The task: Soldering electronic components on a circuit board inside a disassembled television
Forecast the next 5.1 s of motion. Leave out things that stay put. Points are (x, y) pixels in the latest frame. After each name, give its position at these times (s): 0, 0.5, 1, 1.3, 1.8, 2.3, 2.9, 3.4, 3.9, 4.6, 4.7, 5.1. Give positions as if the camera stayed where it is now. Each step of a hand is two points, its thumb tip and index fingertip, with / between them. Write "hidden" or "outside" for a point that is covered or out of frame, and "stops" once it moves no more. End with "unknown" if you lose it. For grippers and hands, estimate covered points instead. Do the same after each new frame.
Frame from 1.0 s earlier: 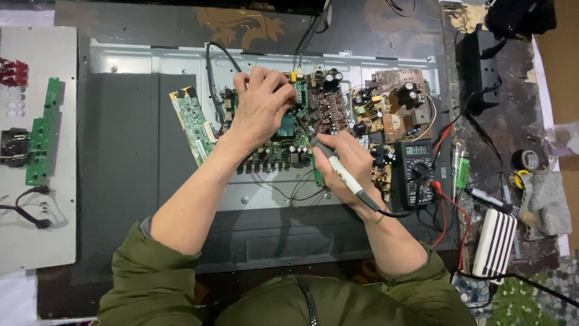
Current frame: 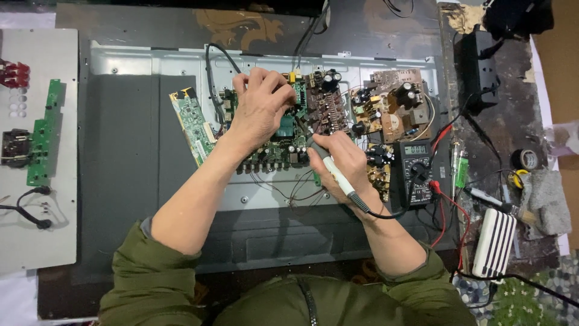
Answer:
white and gray soldering iron: (332, 167) (331, 166) (331, 165) (332, 164) (334, 163) (338, 161) (335, 161) (334, 163) (338, 161) (343, 159) (341, 160) (336, 164)
left hand: (291, 102)/(288, 104) (292, 101)/(288, 103) (291, 103)/(289, 104) (290, 105)/(289, 103) (290, 104)/(290, 103) (291, 101)/(289, 102) (291, 102)/(290, 102) (290, 103)/(290, 102) (533, 113)/(542, 99) (270, 120)/(271, 113) (273, 121)/(274, 114) (284, 129)/(280, 117)
right hand: (309, 148)/(312, 137) (307, 150)/(311, 139) (309, 149)/(312, 138) (313, 147)/(313, 137) (314, 146)/(315, 137) (316, 142)/(319, 132) (312, 145)/(316, 134) (311, 148)/(313, 137) (323, 145)/(325, 138) (322, 143)/(323, 132) (320, 145)/(321, 133) (313, 148)/(317, 137)

